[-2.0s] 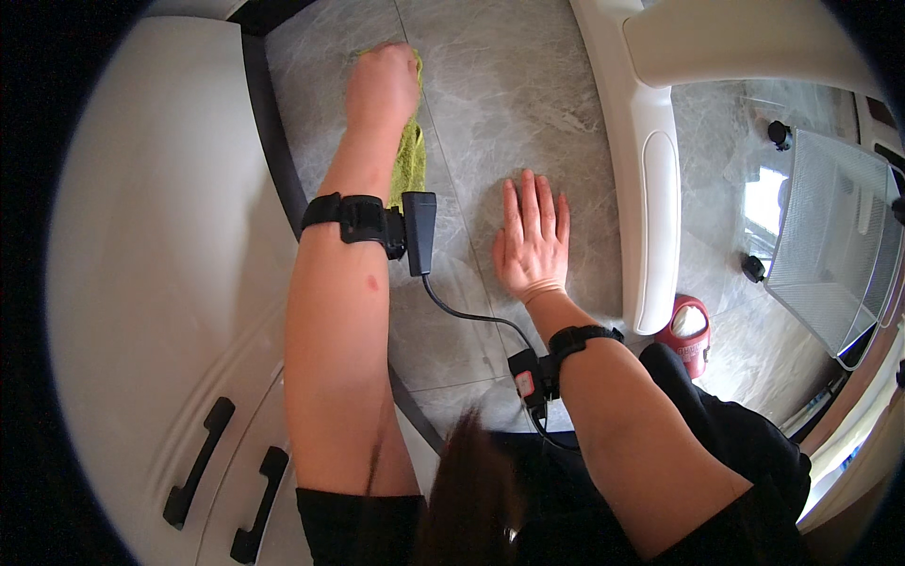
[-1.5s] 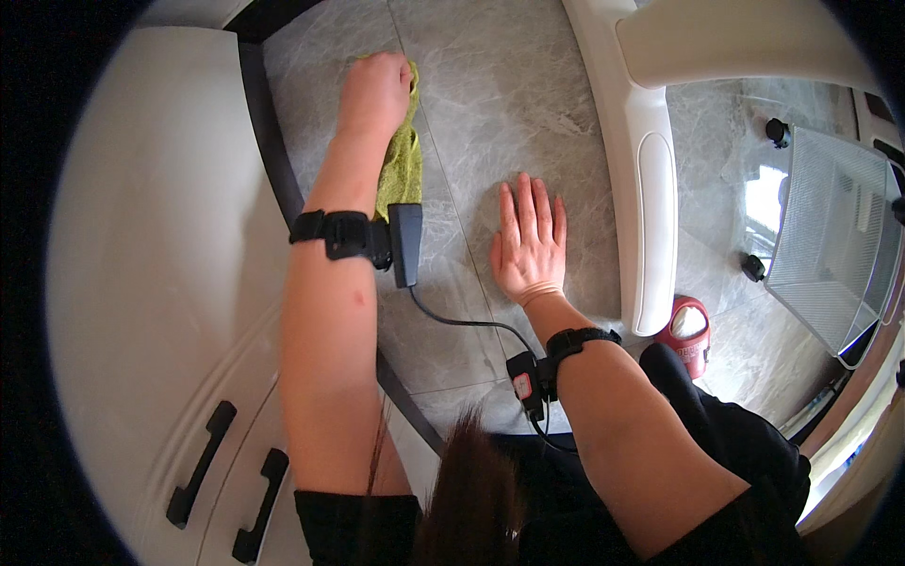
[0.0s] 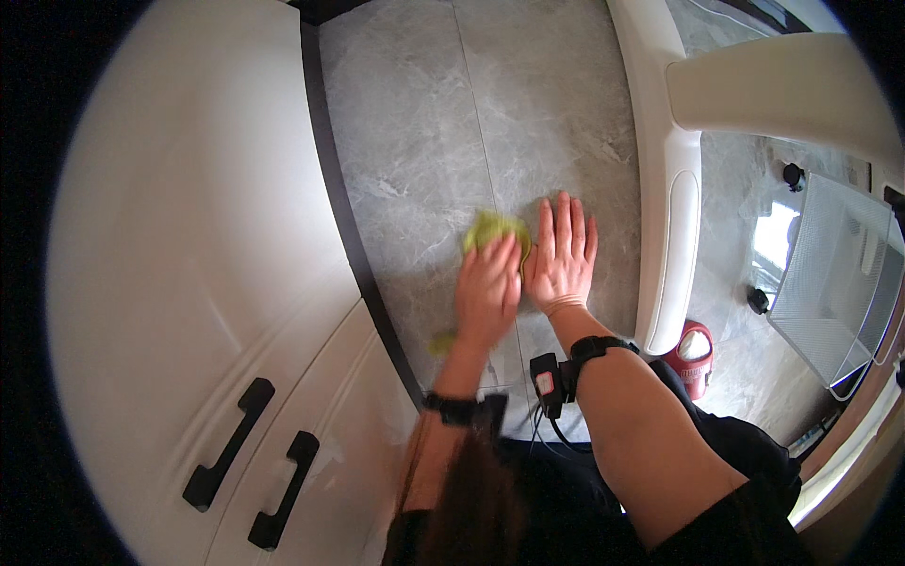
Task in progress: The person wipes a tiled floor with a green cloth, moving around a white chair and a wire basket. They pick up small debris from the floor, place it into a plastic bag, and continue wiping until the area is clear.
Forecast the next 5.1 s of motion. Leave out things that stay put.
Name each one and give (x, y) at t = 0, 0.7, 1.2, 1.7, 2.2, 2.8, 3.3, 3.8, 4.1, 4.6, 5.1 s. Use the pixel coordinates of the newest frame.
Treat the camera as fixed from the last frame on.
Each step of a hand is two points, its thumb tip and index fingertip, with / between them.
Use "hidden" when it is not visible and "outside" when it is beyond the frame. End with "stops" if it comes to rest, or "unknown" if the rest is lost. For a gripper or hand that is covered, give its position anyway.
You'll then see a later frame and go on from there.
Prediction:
green cloth: (492, 233) (411, 160) (494, 2) (598, 84) (622, 166) (579, 220) (644, 178) (657, 15) outside (601, 122) (562, 8)
left hand: (513, 274)/(513, 245) (382, 89)/(339, 82) (550, 25)/outside (603, 128)/(596, 82) (620, 164)/(631, 136) (592, 286)/(595, 285) (647, 153)/(653, 146) (657, 53)/(684, 41) outside (584, 129)/(606, 116) (549, 1)/outside

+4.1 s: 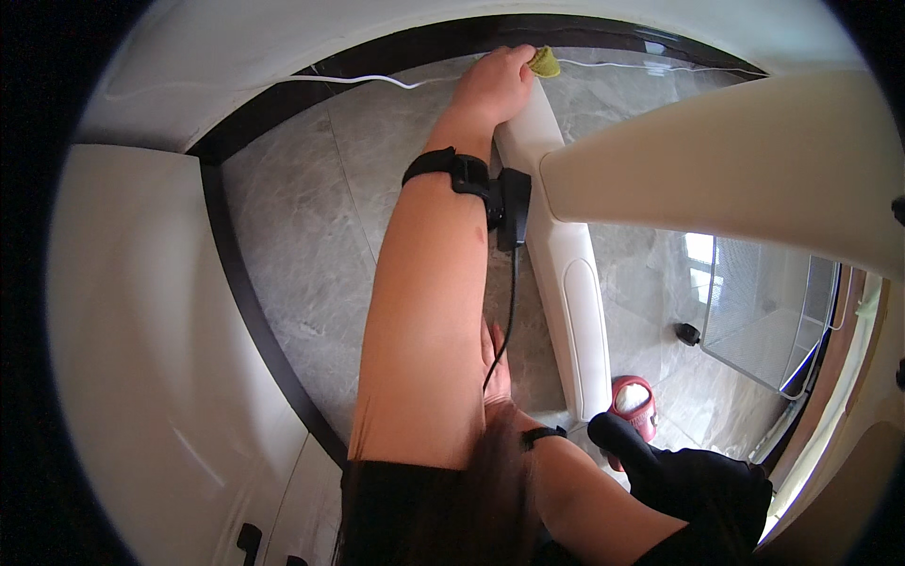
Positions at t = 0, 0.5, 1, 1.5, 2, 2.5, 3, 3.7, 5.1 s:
green cloth: (543, 62) (491, 223) (440, 108) (450, 88) (421, 97) (302, 152) (403, 389) (440, 436) hidden
left hand: (521, 69)/(529, 54) (475, 234)/(495, 216) (426, 104)/(433, 79) (545, 70)/(530, 55) (494, 63)/(492, 65) (304, 167)/(302, 148) (411, 413)/(403, 394) (419, 444)/(408, 437) unknown
right hand: (450, 364)/(452, 319) (451, 359)/(454, 315) (451, 361)/(452, 317) (450, 366)/(450, 322) (460, 362)/(459, 319) (458, 351)/(459, 310) stops

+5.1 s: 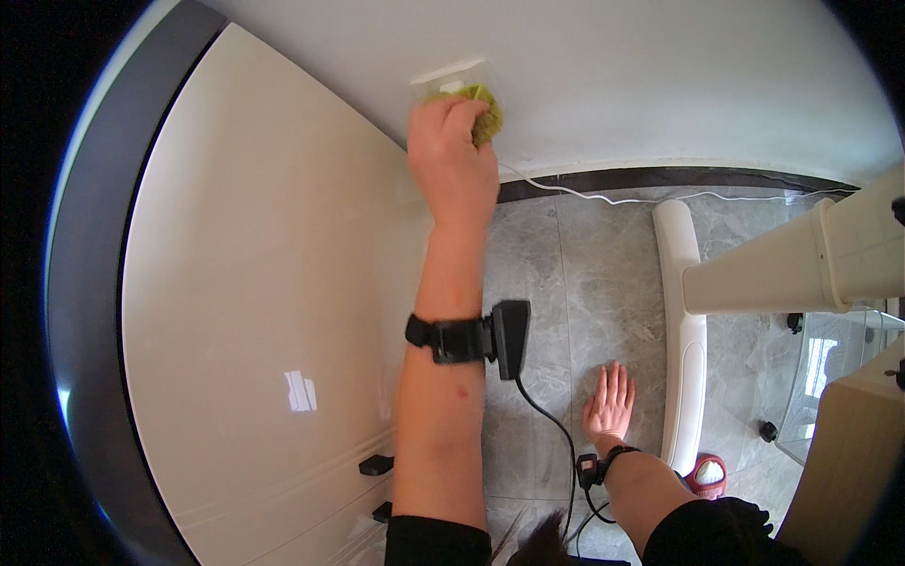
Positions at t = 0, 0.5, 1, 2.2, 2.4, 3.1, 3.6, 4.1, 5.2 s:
green cloth: (478, 113) (526, 307) (498, 233) (689, 209) (676, 206) (726, 274) (680, 253) (614, 247) (580, 222)
left hand: (474, 132)/(478, 103) (498, 275)/(467, 263) (507, 229)/(480, 216) (683, 212)/(683, 192) (670, 213)/(662, 187) (715, 271)/(724, 242) (702, 245)/(710, 252) (608, 237)/(613, 231) (585, 252)/(581, 232)

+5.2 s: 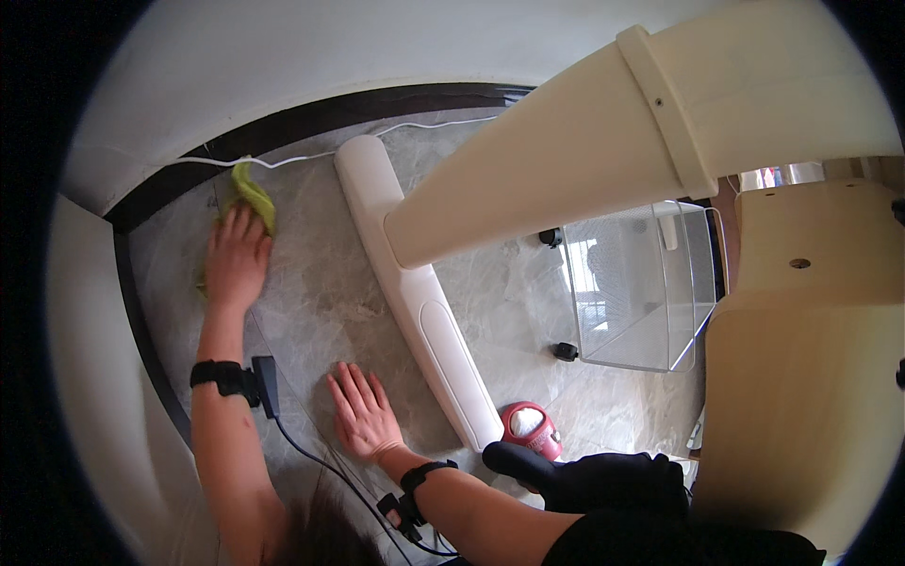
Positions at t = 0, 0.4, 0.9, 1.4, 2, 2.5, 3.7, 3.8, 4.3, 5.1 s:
green cloth: (252, 202) (164, 313) (339, 549) (335, 545) (331, 541) (321, 532) (434, 458) (440, 468) outside (494, 492)
left hand: (264, 239)/(256, 215) (198, 321)/(175, 312) (358, 539)/(343, 545) (356, 534)/(335, 542) (347, 528)/(324, 535) (340, 523)/(319, 526) (458, 466)/(454, 453) (464, 479)/(462, 467) outside (498, 497)/(498, 493)
right hand: (339, 416)/(331, 374) (348, 412)/(336, 370) (344, 398)/(337, 357) (342, 391)/(337, 352) (354, 394)/(345, 362) (493, 499)/(468, 499) (538, 434)/(506, 421) (537, 433)/(509, 419) (527, 443)/(506, 440) (518, 445)/(502, 438)

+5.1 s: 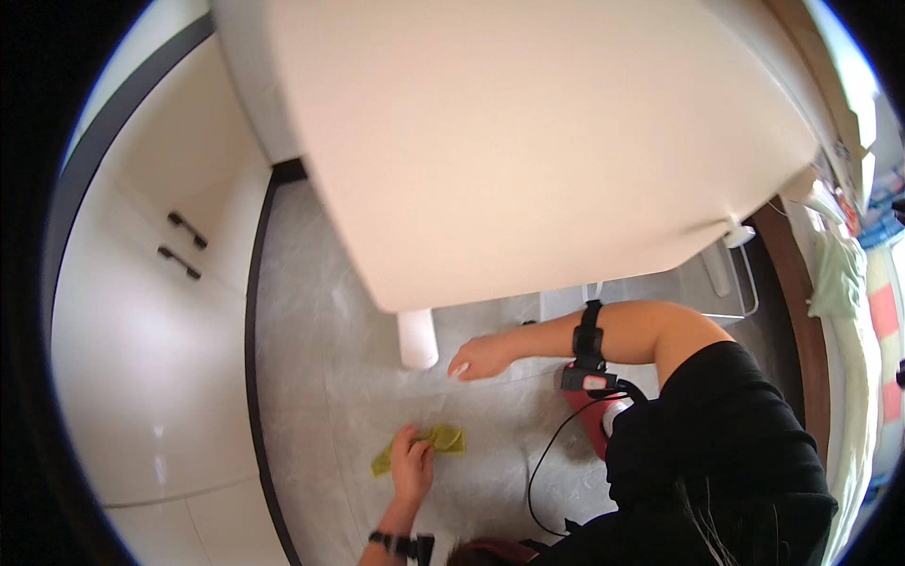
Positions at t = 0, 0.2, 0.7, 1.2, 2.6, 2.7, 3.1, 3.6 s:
green cloth: (428, 443) (433, 436) (420, 314) (487, 324) (607, 298) (616, 260) (624, 160) (679, 151)
white wire basket on wheels: (651, 290) (651, 290) (651, 290) (663, 249) (643, 269) stops
left hand: (430, 454)/(432, 446) (426, 441)/(425, 435) (402, 277)/(404, 280) (502, 292)/(495, 287) (604, 262)/(594, 258) (623, 239)/(611, 227) (633, 113)/(622, 110) (691, 126)/(687, 120)
right hand: (460, 379)/(455, 376) (461, 382)/(461, 380) (412, 372)/(408, 340) (492, 425)/(478, 422) (571, 340)/(553, 331) (612, 295)/(600, 282) (686, 238)/(692, 218) (690, 288)/(699, 276)

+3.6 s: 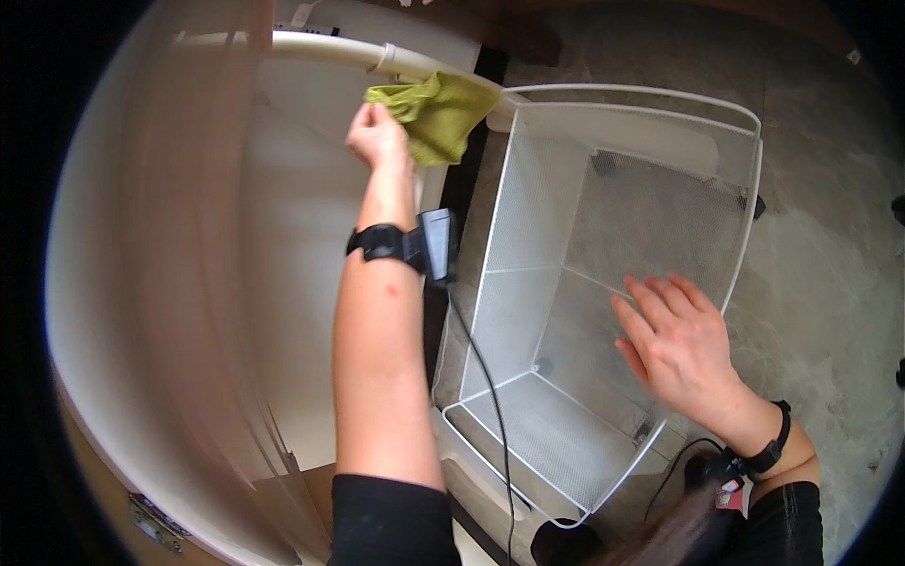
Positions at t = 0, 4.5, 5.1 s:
green cloth: (436, 116) (488, 465) (396, 467)
left hand: (380, 106)/(376, 106) (455, 465)/(459, 441) (405, 450)/(403, 456)

